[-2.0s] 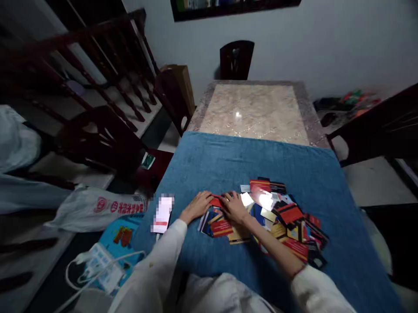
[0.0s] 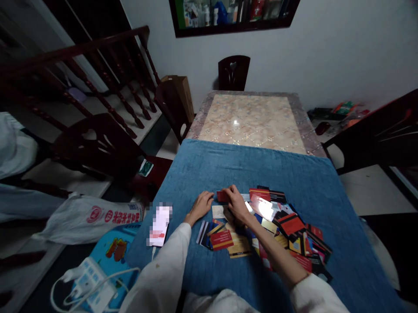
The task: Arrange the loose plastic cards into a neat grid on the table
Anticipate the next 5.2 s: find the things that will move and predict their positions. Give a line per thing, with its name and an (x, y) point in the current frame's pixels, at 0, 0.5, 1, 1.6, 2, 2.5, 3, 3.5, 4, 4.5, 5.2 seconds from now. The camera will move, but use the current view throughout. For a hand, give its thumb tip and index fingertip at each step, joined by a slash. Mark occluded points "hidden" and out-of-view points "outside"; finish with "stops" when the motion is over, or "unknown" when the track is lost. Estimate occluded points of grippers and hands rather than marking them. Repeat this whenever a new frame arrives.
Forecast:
red card with pale lettering: (223, 197) (222, 194) (222, 194) (223, 190) (226, 183) (233, 165) (235, 157) stops
left hand: (212, 199)/(216, 195) (219, 196)/(223, 194) (217, 196)/(221, 195) (217, 192)/(221, 190) (220, 184)/(224, 181) (227, 169)/(232, 160) (229, 161)/(231, 154) (231, 160)/(233, 154) (231, 159)/(232, 153) (227, 162)/(232, 152) (223, 182)/(229, 174)
right hand: (230, 199)/(220, 191) (228, 194)/(220, 189) (227, 197)/(221, 195) (232, 197)/(226, 185) (234, 187)/(231, 178) (238, 170)/(237, 161) (238, 161)/(239, 154) (239, 161)/(240, 155) (239, 162)/(239, 155) (242, 162)/(241, 155) (239, 185)/(235, 180)

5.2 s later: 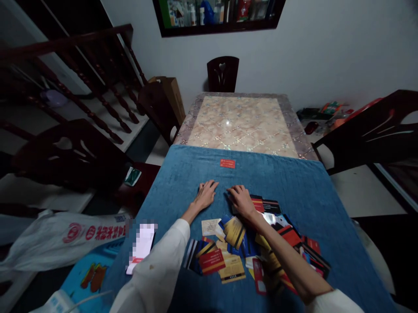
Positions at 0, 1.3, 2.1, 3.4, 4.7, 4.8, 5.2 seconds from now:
cream card: (211, 227) (211, 227) (206, 225) (205, 224) (208, 212) (208, 211) (212, 212)
left hand: (213, 193)/(220, 183) (209, 235)/(211, 225) (201, 232)/(207, 224) (199, 227)/(202, 227) (199, 212)/(206, 212) (200, 212)/(205, 214) (205, 216)/(209, 215)
right hand: (230, 196)/(226, 190) (218, 232)/(216, 224) (212, 232)/(208, 223) (211, 228)/(208, 224) (218, 213)/(213, 208) (217, 212)/(213, 208) (218, 210)/(209, 206)

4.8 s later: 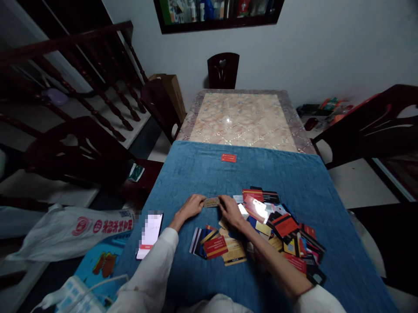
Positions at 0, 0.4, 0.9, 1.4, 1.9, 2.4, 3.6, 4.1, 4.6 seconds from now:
cream card: (211, 202) (215, 202) (212, 199) (213, 206) (213, 207) (213, 207) (216, 196) (221, 204) (222, 205)
left hand: (203, 203)/(208, 204) (208, 206)/(212, 206) (210, 203)/(213, 199) (209, 204)/(211, 205) (207, 207)/(211, 200) (207, 208)/(210, 200) (212, 204)/(215, 191) (215, 212)/(216, 196) (217, 214)/(221, 199)
right hand: (220, 203)/(216, 200) (220, 200)/(212, 197) (216, 201)/(209, 198) (220, 210)/(216, 206) (223, 214)/(217, 204) (223, 216)/(216, 203) (227, 210)/(215, 196) (229, 204)/(224, 195) (230, 210)/(223, 200)

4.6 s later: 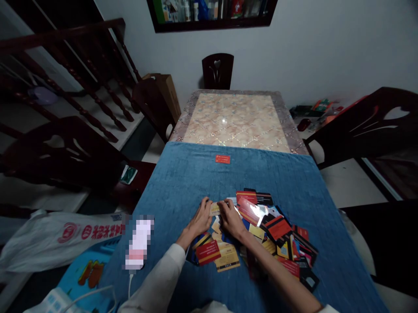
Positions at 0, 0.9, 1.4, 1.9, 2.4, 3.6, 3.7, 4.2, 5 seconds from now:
cream card: (215, 209) (220, 182) stops
gold card with black stripe: hidden (229, 223) (229, 223) (229, 223) (229, 223) (229, 223) (229, 223) (228, 225) (216, 221)
left hand: (210, 218)/(214, 203) (215, 186)/(220, 178) (214, 187)/(219, 178) (213, 187)/(218, 177) (213, 187)/(218, 179) (216, 196)/(219, 184) (219, 204)/(222, 193) (230, 237)/(230, 220) (209, 229)/(213, 216)
right hand: (224, 213)/(216, 203) (228, 187)/(224, 178) (226, 188)/(223, 178) (226, 188)/(225, 178) (226, 188)/(225, 178) (234, 196)/(228, 189) (236, 201)/(228, 195) (232, 216)/(225, 212) (219, 229)/(215, 215)

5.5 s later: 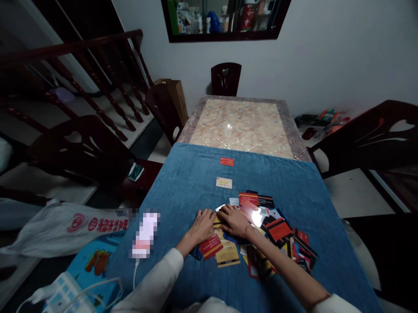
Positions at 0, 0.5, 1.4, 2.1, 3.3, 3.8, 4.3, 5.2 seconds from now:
gold card with black stripe: (218, 221) (215, 220) (213, 210) (214, 210) (220, 191) (225, 176) (225, 171) (226, 172)
left hand: (213, 227)/(217, 217) (209, 226)/(213, 221) (203, 213)/(211, 206) (205, 213)/(212, 206) (213, 196)/(219, 185) (218, 179)/(223, 170) (219, 174)/(222, 169) (220, 174)/(223, 169)
right hand: (220, 226)/(217, 215) (221, 225)/(216, 219) (224, 214)/(216, 203) (225, 216)/(215, 205) (227, 197)/(224, 185) (231, 181)/(227, 170) (232, 177)/(229, 169) (232, 177)/(229, 170)

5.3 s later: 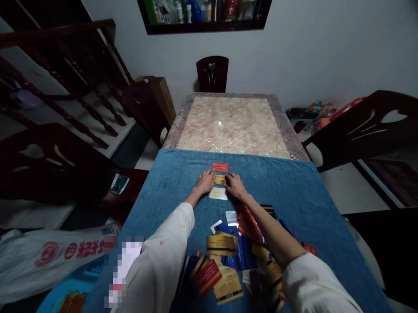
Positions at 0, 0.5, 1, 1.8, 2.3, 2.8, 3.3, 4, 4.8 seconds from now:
dark red card with gold lettering: (207, 276) (207, 276) (207, 276) (207, 270) (198, 244) (198, 236) (198, 233) (198, 224) (199, 222)
left hand: (213, 184)/(216, 177) (208, 191)/(214, 180) (203, 219)/(208, 205) (203, 277)/(203, 243) (193, 245)/(197, 231) (198, 244)/(199, 234) (198, 243)/(200, 236) (189, 227)/(198, 221) (188, 229)/(197, 217)
right hand: (226, 184)/(224, 177) (227, 186)/(224, 176) (222, 212)/(215, 206) (209, 251)/(201, 246) (207, 248)/(200, 241) (203, 240)/(198, 231) (203, 240)/(200, 233) (212, 224)/(202, 219) (213, 226)/(203, 218)

